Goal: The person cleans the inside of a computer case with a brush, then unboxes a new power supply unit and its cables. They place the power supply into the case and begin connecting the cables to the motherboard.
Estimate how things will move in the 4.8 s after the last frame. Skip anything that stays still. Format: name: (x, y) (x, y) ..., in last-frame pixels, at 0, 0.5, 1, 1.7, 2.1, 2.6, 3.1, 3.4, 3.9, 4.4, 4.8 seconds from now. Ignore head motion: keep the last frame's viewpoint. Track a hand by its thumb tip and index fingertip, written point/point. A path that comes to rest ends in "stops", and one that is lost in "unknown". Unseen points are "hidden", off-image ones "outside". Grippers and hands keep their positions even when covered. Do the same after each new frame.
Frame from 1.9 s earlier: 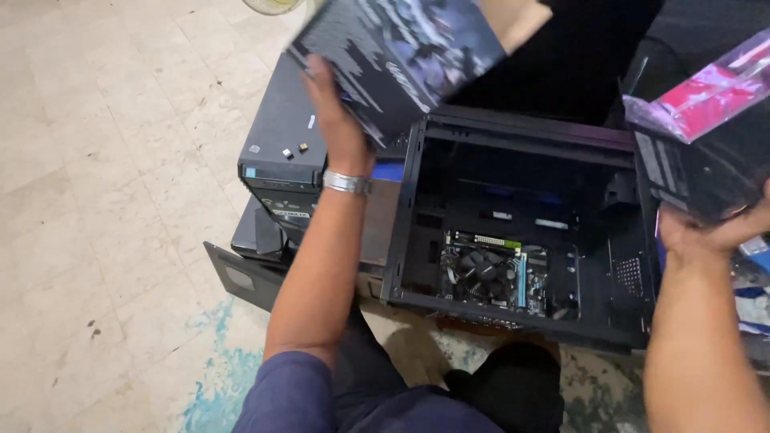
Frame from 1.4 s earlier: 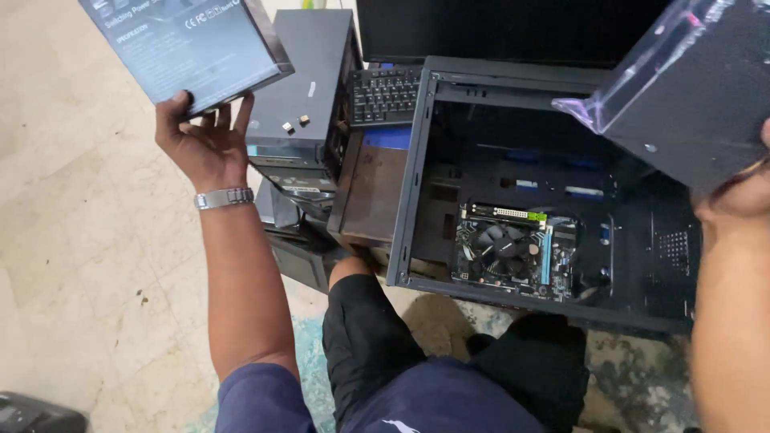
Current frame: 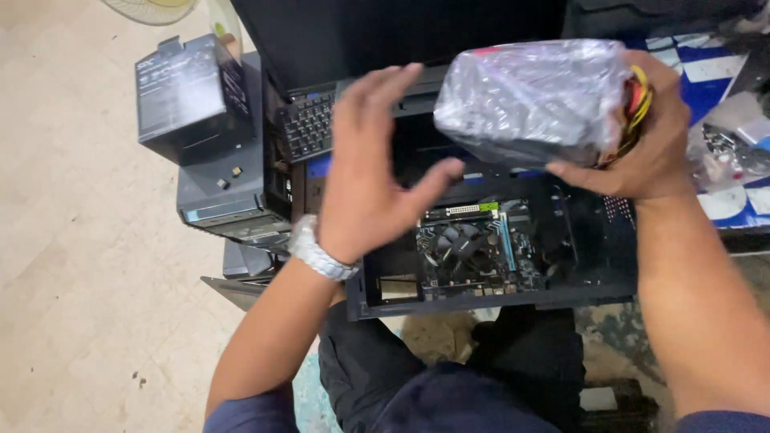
black power supply with colored cables: (539, 103) (538, 147) (529, 131) (492, 131) (495, 131) (498, 151) (499, 147) (497, 148) (491, 157) (488, 160) (485, 161)
clear pinkish plastic bag: (532, 101) (522, 147) (496, 134) (463, 130) (470, 131) (501, 167) (502, 158) (503, 157) (489, 168) stops
left hand: (455, 163)/(409, 72) (536, 191)/(514, 102) (513, 182)/(475, 91) (492, 168)/(454, 95) (482, 167)/(454, 80) (472, 160)/(465, 131) (489, 148)/(480, 117) (484, 143)/(479, 116) (489, 142)/(475, 121) (484, 146)/(472, 123) (490, 148)/(475, 125)
right hand: (556, 158)/(625, 65) (530, 179)/(579, 104) (557, 146)/(590, 95) (526, 164)/(550, 118) (535, 153)/(548, 113) (536, 160)/(514, 137) (516, 136)/(515, 126) (506, 141)/(507, 131) (504, 141)/(505, 137) (503, 151)/(504, 141) (494, 156)/(500, 141)

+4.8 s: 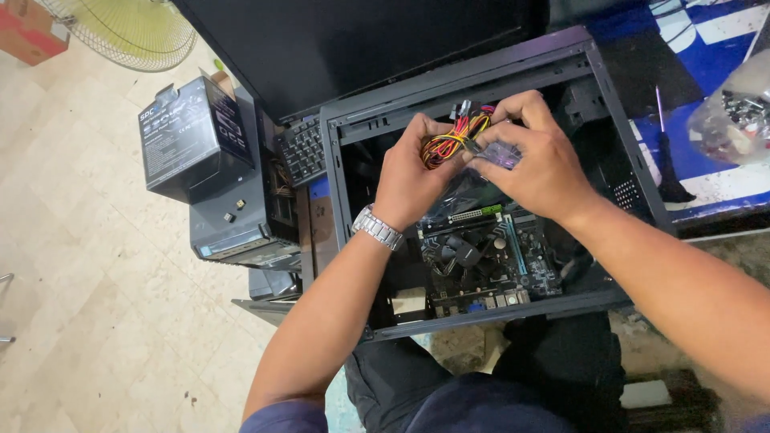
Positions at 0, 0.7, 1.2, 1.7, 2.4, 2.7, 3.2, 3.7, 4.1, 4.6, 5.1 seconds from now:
black power supply with colored cables: (469, 168) (474, 167) (478, 167) (478, 166) (489, 165) (495, 164) (490, 175) (476, 174) (482, 175) stops
clear pinkish plastic bag: (472, 180) (474, 179) (479, 175) (479, 177) (494, 174) (493, 176) (487, 193) (475, 191) (484, 173) (490, 161) (488, 159)
left hand: (470, 156)/(452, 134) (464, 146)/(452, 127) (457, 151)/(450, 131) (445, 162)/(454, 143) (454, 162)/(474, 141) (452, 154)/(484, 131) (456, 165)/(479, 162) (458, 154)/(468, 153) (456, 171)/(461, 175) (444, 180)/(470, 160) (485, 169)/(469, 171)
right hand: (479, 161)/(483, 146) (488, 149)/(493, 144) (496, 141)/(500, 144) (494, 162)/(498, 158) (529, 112)/(501, 124) (577, 77)/(503, 95) (525, 114)/(506, 88) (499, 132)/(480, 108) (510, 125)/(495, 124) (515, 141)/(503, 94) (502, 159)/(502, 151)

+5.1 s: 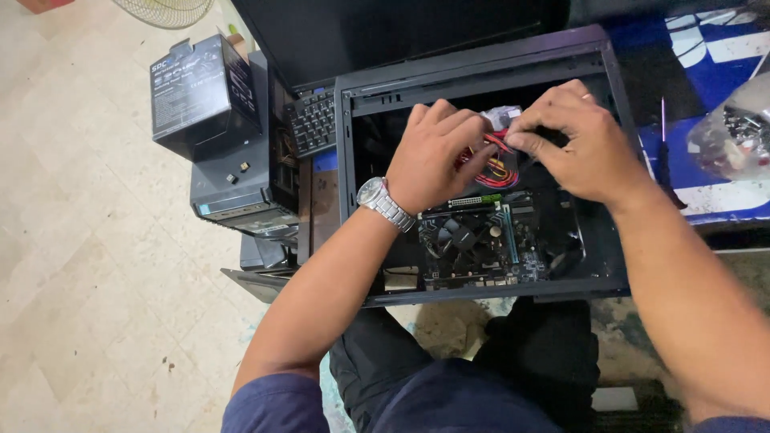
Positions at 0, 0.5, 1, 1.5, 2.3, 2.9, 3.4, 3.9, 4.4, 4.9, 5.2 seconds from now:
black power supply with colored cables: (491, 156) (471, 144) (452, 145) (483, 138) (519, 111) (453, 96) (450, 97) (468, 105) (458, 102) (441, 95) (461, 103)
clear pinkish plastic bag: (496, 144) (472, 158) (462, 142) (487, 144) (513, 109) (450, 88) (451, 90) (469, 98) (459, 96) (459, 86) (468, 96)
left hand: (493, 150)/(478, 151) (442, 97)/(432, 107) (431, 97)/(384, 34) (464, 144)/(467, 123) (399, 92)/(479, 113) (403, 90)/(398, 42) (403, 87)/(395, 39) (443, 99)/(382, 28) (433, 97)/(364, 21) (413, 94)/(360, 31) (434, 101)/(386, 33)
right hand: (509, 144)/(510, 136) (519, 156)/(525, 89) (488, 134)/(482, 112) (515, 101)/(511, 111) outside (605, 24)/outside (527, 71)/(527, 57) (542, 45)/(539, 72) (507, 117)/(535, 86) (539, 77)/(534, 35) (533, 83)/(541, 75)

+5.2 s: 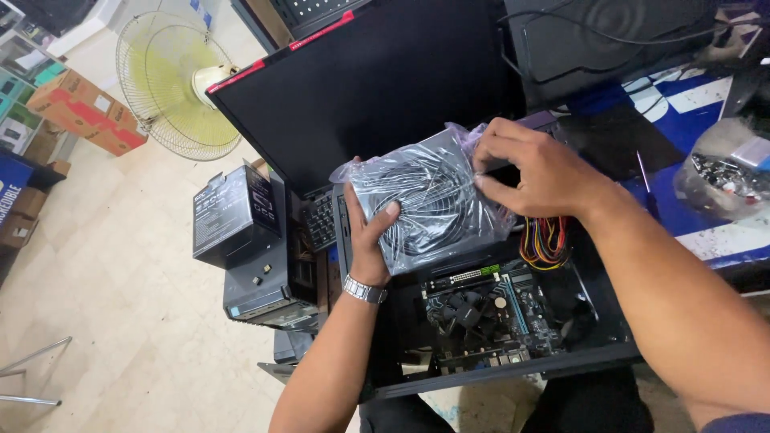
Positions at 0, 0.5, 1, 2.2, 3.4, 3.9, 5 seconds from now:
black power supply with colored cables: (421, 202) (424, 198) (409, 200) (411, 195) (376, 184) (428, 195) hidden
clear pinkish plastic bag: (423, 197) (426, 193) (417, 193) (415, 190) (402, 166) (428, 182) (392, 190)
left hand: (394, 207)/(354, 158) (401, 207)/(360, 155) (380, 202)/(349, 152) (377, 200)/(354, 160) (338, 198)/(331, 164) (359, 186)/(366, 160) (320, 199)/(301, 194)
right hand: (476, 179)/(479, 173) (476, 184)/(474, 153) (466, 172)/(462, 159) (459, 190)/(478, 162) (472, 137)/(471, 124) (443, 174)/(444, 144) unknown

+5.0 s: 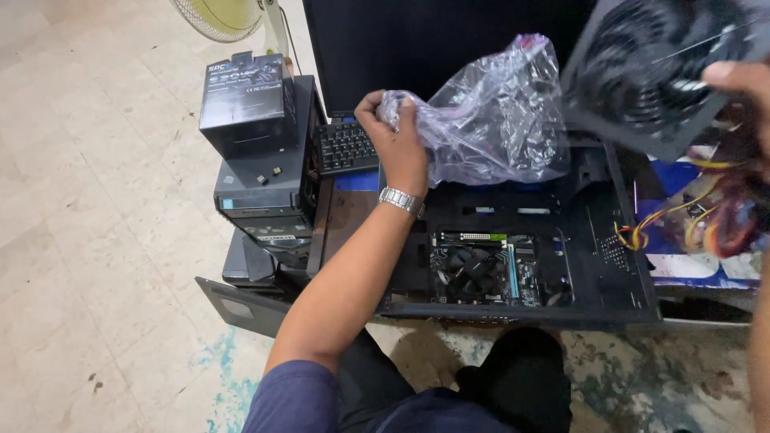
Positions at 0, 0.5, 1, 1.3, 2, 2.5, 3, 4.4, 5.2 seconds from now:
black power supply with colored cables: hidden hidden (711, 110) (573, 72) (532, 169) (512, 175) (534, 179) stops
clear pinkish plastic bag: (487, 120) (473, 212) (474, 202) (476, 190) (454, 137) (454, 138) (460, 119) (526, 161) (520, 175)
left hand: (410, 104)/(388, 93) (486, 159)/(486, 147) (488, 148)/(483, 139) (479, 137)/(478, 125) (428, 107)/(433, 96) (433, 106)/(433, 104) (400, 82)/(385, 70) (512, 157)/(508, 147) (313, 90)/(229, 69)

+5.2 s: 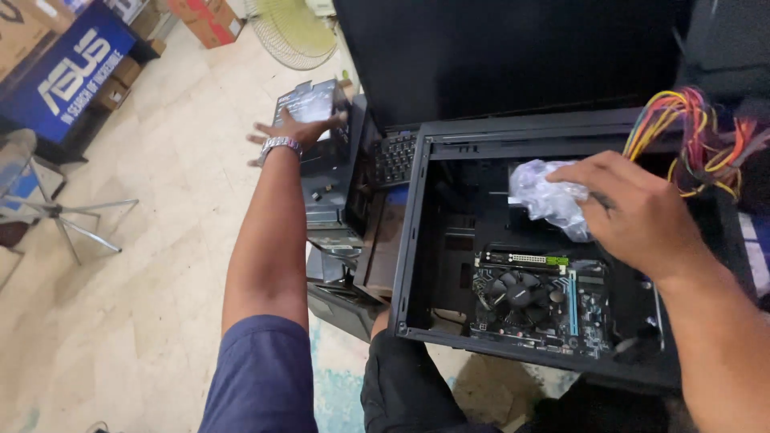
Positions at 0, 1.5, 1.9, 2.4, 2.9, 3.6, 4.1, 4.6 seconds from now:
power supply cardboard box: (313, 111) (483, 180) (507, 183) (520, 178) (507, 174) (504, 172) (502, 167) (504, 173)
clear pinkish plastic bag: (553, 196) (640, 229) (598, 172) hidden hidden (597, 165) (595, 161) (597, 167)
left hand: (344, 115)/(281, 104) (480, 268)/(458, 192) (494, 278)/(468, 197) (497, 278)/(478, 199) (487, 276)/(468, 193) (484, 261)/(489, 203) (473, 261)/(478, 194) (475, 264)/(480, 198)
right hand: (589, 195)/(554, 178) (663, 256)/(621, 216) (633, 178)/(731, 103) (625, 191)/(713, 107) (613, 204)/(701, 104) (681, 154)/(767, 121) outside (613, 187)/(758, 100)

